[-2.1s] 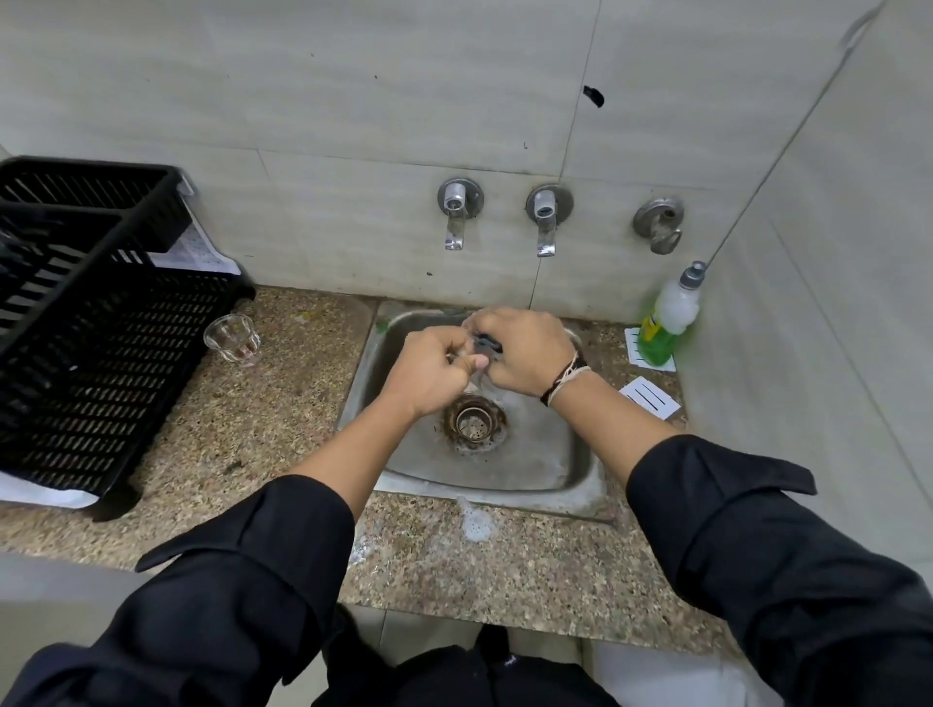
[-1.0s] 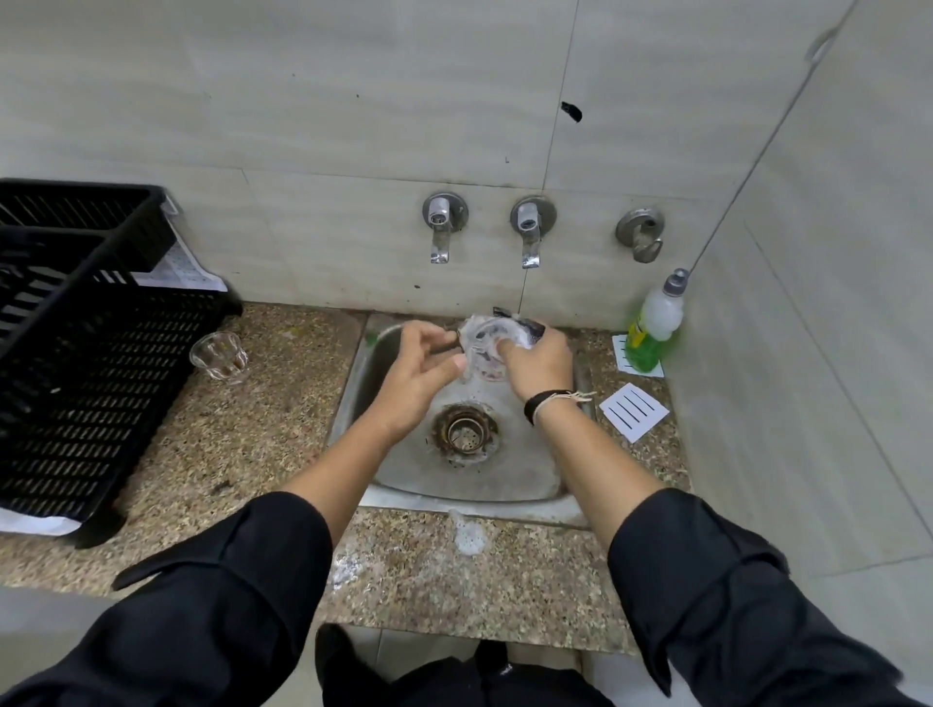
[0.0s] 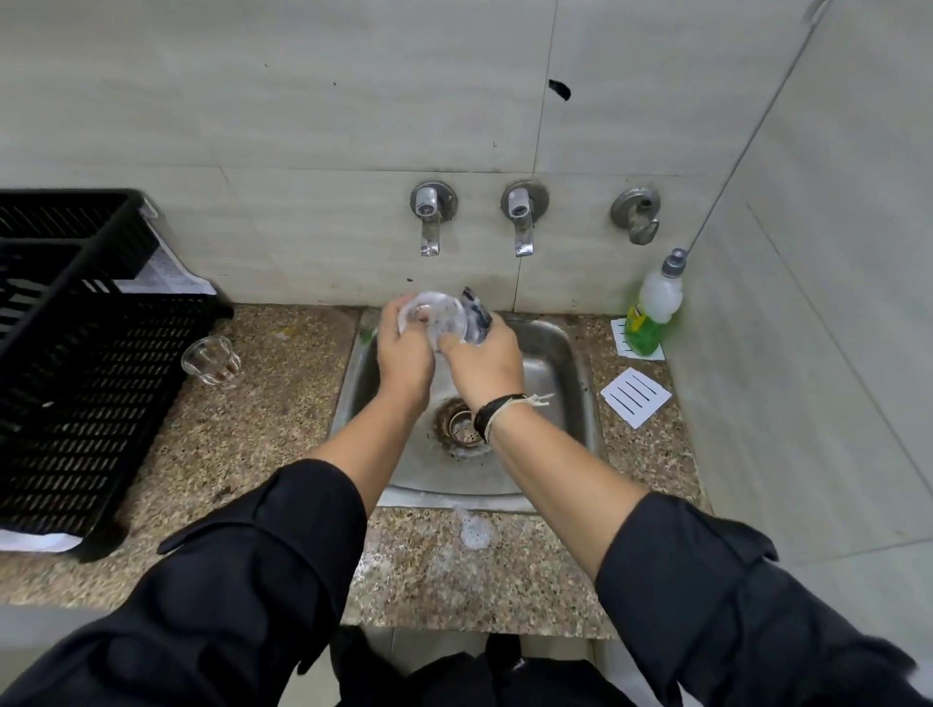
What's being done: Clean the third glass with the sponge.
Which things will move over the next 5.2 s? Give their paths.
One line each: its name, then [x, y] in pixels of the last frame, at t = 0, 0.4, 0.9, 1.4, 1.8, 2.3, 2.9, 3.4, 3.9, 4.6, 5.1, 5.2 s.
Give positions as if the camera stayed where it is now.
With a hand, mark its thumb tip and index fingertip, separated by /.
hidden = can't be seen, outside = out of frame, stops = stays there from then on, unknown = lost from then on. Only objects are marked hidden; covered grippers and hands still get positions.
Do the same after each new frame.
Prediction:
clear glass cup with handle: [434, 321] [446, 328] [422, 339] [430, 331] [425, 330] [431, 348] [442, 349] [428, 345] [441, 344] [407, 337] [426, 328] [431, 335]
dark scouring sponge: [475, 313] [479, 313] [488, 335] [459, 362] [466, 330] [471, 326] [451, 332] [453, 319] [454, 306] [450, 320] [457, 319] [442, 314]
left hand: [419, 326]/[425, 309] [431, 330]/[437, 314] [428, 358]/[419, 339] [423, 349]/[421, 319] [429, 346]/[429, 328] [442, 338]/[456, 332] [442, 326]/[457, 333] [418, 324]/[451, 338] [449, 358]/[441, 333] [430, 327]/[416, 315] [427, 332]/[427, 324] [426, 332]/[423, 322]
right hand: [449, 341]/[456, 321] [445, 325]/[452, 326] [505, 322]/[478, 326] [468, 341]/[454, 336] [467, 336]/[457, 329] [456, 334]/[463, 309] [448, 351]/[438, 341] [441, 352]/[437, 350] [457, 308]/[446, 299] [460, 317]/[447, 312] [449, 313]/[449, 291] [450, 307]/[434, 296]

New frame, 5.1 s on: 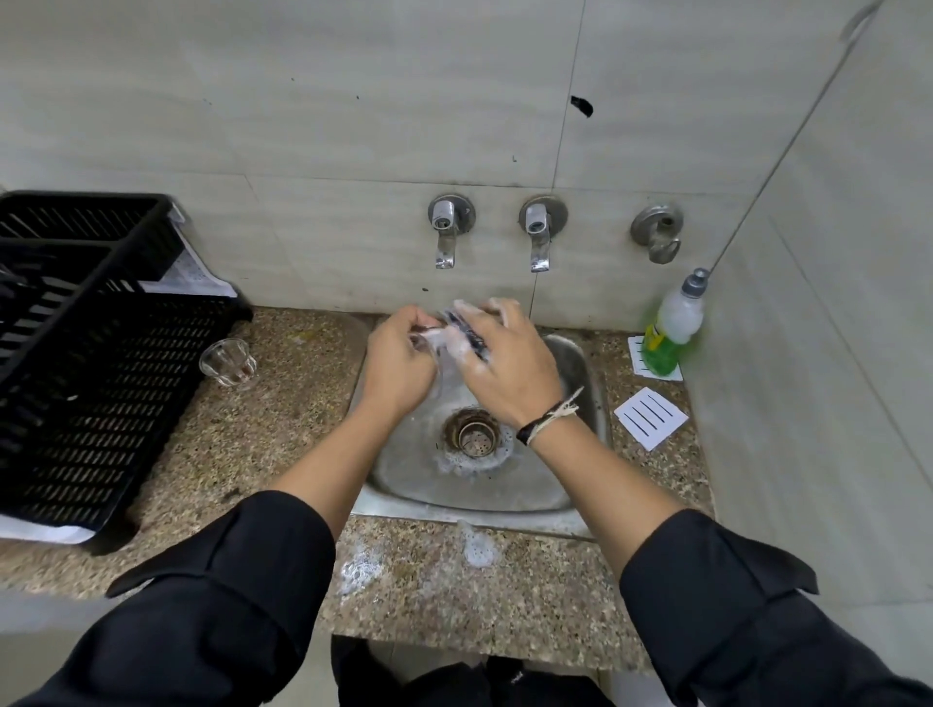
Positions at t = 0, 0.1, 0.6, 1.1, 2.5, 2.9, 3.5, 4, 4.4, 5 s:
clear glass cup with handle: [437, 341] [442, 349] [464, 381] [454, 367] [428, 355] [465, 375] [449, 361] [455, 357] [468, 360] [452, 353]
dark scouring sponge: [468, 334] [453, 329] [490, 371] [488, 368] [449, 357] [491, 346] [462, 369] [472, 354] [497, 363] [487, 349]
left hand: [438, 345]/[438, 338] [437, 345]/[434, 335] [436, 371]/[448, 360] [466, 358]/[435, 347] [430, 338]/[417, 340] [468, 362]/[464, 352] [465, 374]/[444, 325] [475, 364]/[472, 356] [476, 372]/[469, 347] [469, 366]/[457, 358]
right hand: [459, 328]/[461, 306] [461, 323]/[447, 309] [470, 350]/[461, 364] [485, 356]/[480, 365] [434, 379]/[444, 330] [484, 370]/[479, 327] [474, 385]/[459, 343] [481, 370]/[470, 342] [490, 375]/[479, 358] [474, 366]/[472, 362]

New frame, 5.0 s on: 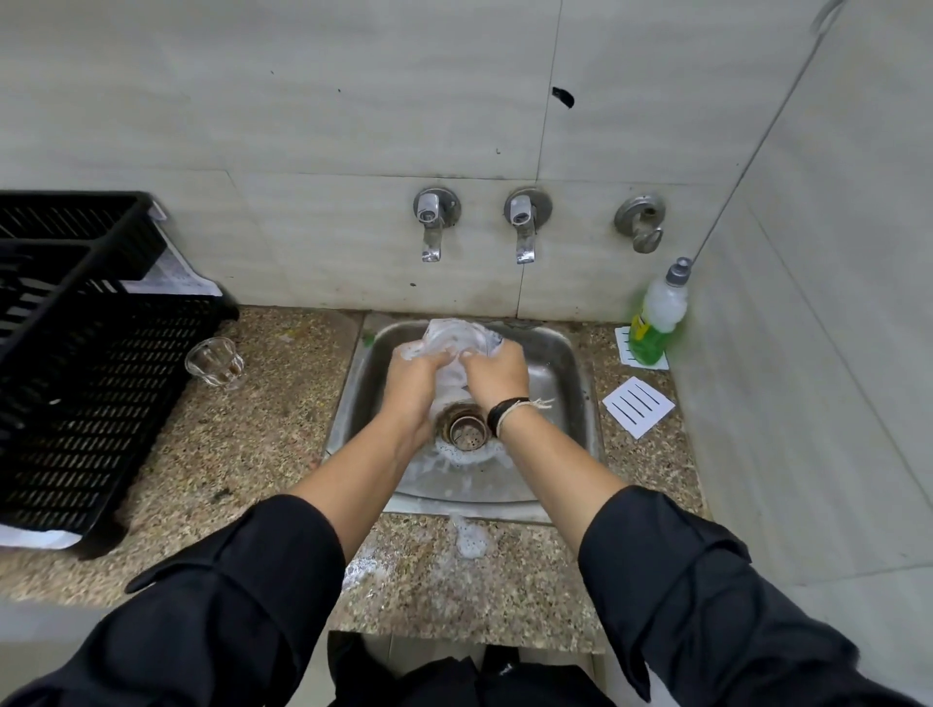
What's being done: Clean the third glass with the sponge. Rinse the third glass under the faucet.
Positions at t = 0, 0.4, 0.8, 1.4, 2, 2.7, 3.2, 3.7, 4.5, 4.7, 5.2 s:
clear glass cup with handle: [440, 346] [439, 326] [409, 327] [406, 332] [502, 367] [515, 314] [507, 305] [510, 298] [497, 304] [489, 306] [495, 312]
dark scouring sponge: [474, 340] [470, 315] [472, 342] [448, 371] [640, 398] [637, 385] stops
left hand: [458, 358]/[445, 351] [441, 338]/[444, 324] [410, 343]/[407, 326] [409, 342]/[420, 342] [500, 383]/[500, 375] [511, 318]/[510, 313] [505, 311]/[511, 303] [508, 304]/[520, 307] [495, 264]/[508, 281] [489, 280]/[498, 299] [493, 280]/[503, 294]
right hand: [462, 358]/[460, 354] [461, 330]/[460, 325] [450, 344]/[445, 350] [449, 376]/[442, 399] [645, 413]/[653, 396] [507, 213]/[538, 247] [537, 214]/[552, 214] [513, 339]/[510, 311] [494, 262]/[497, 285] [490, 276]/[495, 290] [497, 293]/[507, 294]

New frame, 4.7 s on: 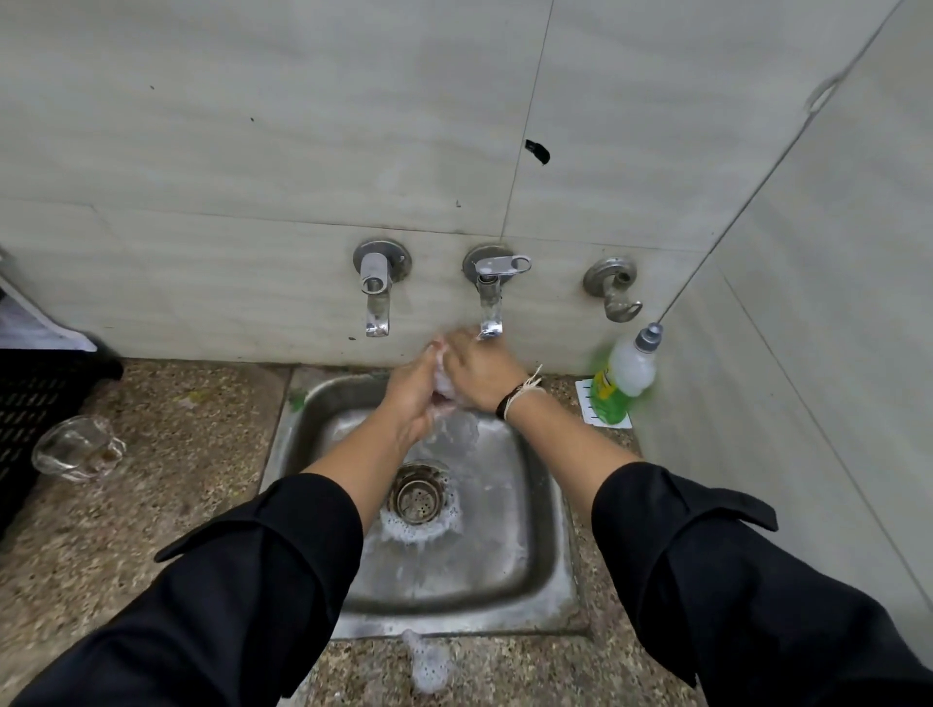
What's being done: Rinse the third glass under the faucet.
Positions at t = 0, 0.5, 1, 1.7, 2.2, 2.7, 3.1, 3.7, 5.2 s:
clear glass cup with handle: [445, 373] [453, 381] [450, 372] [454, 373] [473, 373] [452, 364] [481, 370] [468, 378] [465, 363]
left hand: [444, 342]/[455, 361] [450, 342]/[460, 356] [434, 338]/[461, 359] [445, 342]/[468, 355] [470, 334]/[494, 346] [440, 348]/[473, 347] [465, 353]/[482, 359] [474, 356]/[488, 358] [459, 336]/[474, 346]
right hand: [448, 343]/[452, 354] [456, 363]/[466, 359] [476, 403]/[451, 368] [457, 360]/[466, 342] [477, 379]/[478, 344] [462, 394]/[466, 342] [465, 382]/[492, 357] [474, 411]/[480, 356] [482, 417]/[462, 379]

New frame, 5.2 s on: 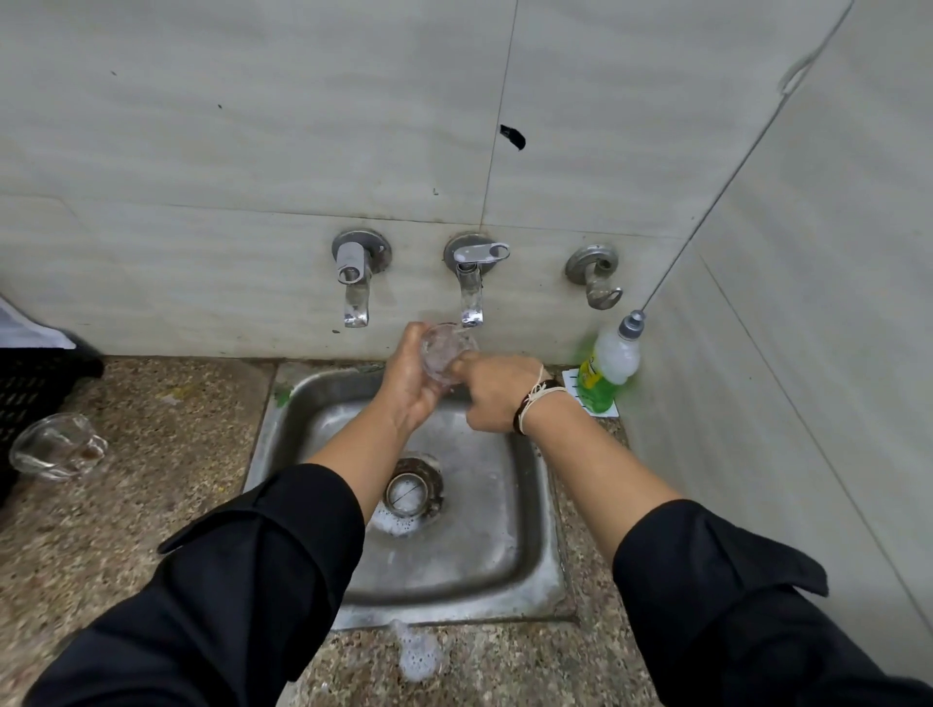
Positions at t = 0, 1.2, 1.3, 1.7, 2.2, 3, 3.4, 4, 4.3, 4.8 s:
clear glass cup with handle: [448, 353] [447, 354] [457, 355] [454, 353] [457, 354] [455, 365] [455, 363] [429, 361] [441, 364] hidden
left hand: [441, 326]/[457, 336] [439, 333]/[458, 338] [450, 332]/[465, 338] [444, 330]/[463, 334] [438, 332]/[468, 332] [430, 342]/[455, 348] [444, 346]/[454, 355] [418, 343]/[422, 351] [444, 335]/[442, 337] [424, 318]/[442, 332]
right hand: [464, 406]/[445, 369] [463, 399]/[448, 366] [459, 396]/[446, 352] [460, 405]/[446, 376] [457, 375]/[477, 333] [440, 375]/[472, 338] [438, 370]/[461, 346] [444, 374]/[441, 337] [444, 340]/[451, 363] [431, 355]/[433, 328]

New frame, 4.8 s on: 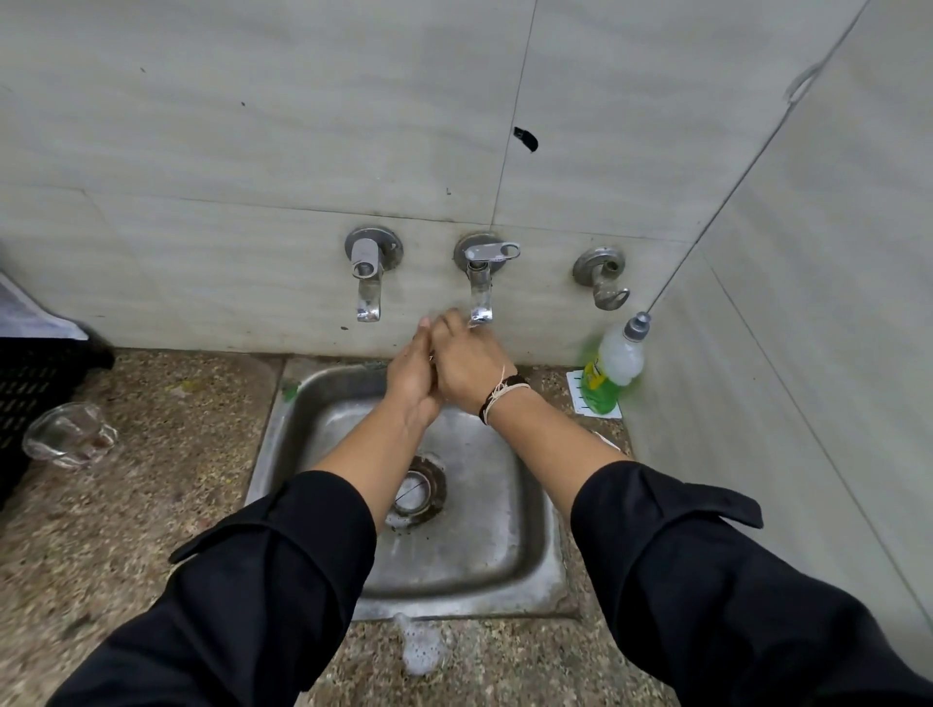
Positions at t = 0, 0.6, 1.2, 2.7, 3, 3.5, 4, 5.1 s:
left hand: [433, 316]/[450, 331] [436, 317]/[451, 339] [443, 332]/[450, 337] [478, 352]/[458, 332] [494, 341]/[448, 334] [478, 391]/[457, 335] [470, 384]/[446, 331] [463, 390]/[439, 340]
right hand: [440, 353]/[442, 326] [449, 354]/[450, 343] [452, 356]/[465, 342] [455, 368]/[477, 339] [454, 367]/[480, 331] [470, 410]/[465, 387] [476, 407]/[458, 387] [470, 386]/[450, 354]

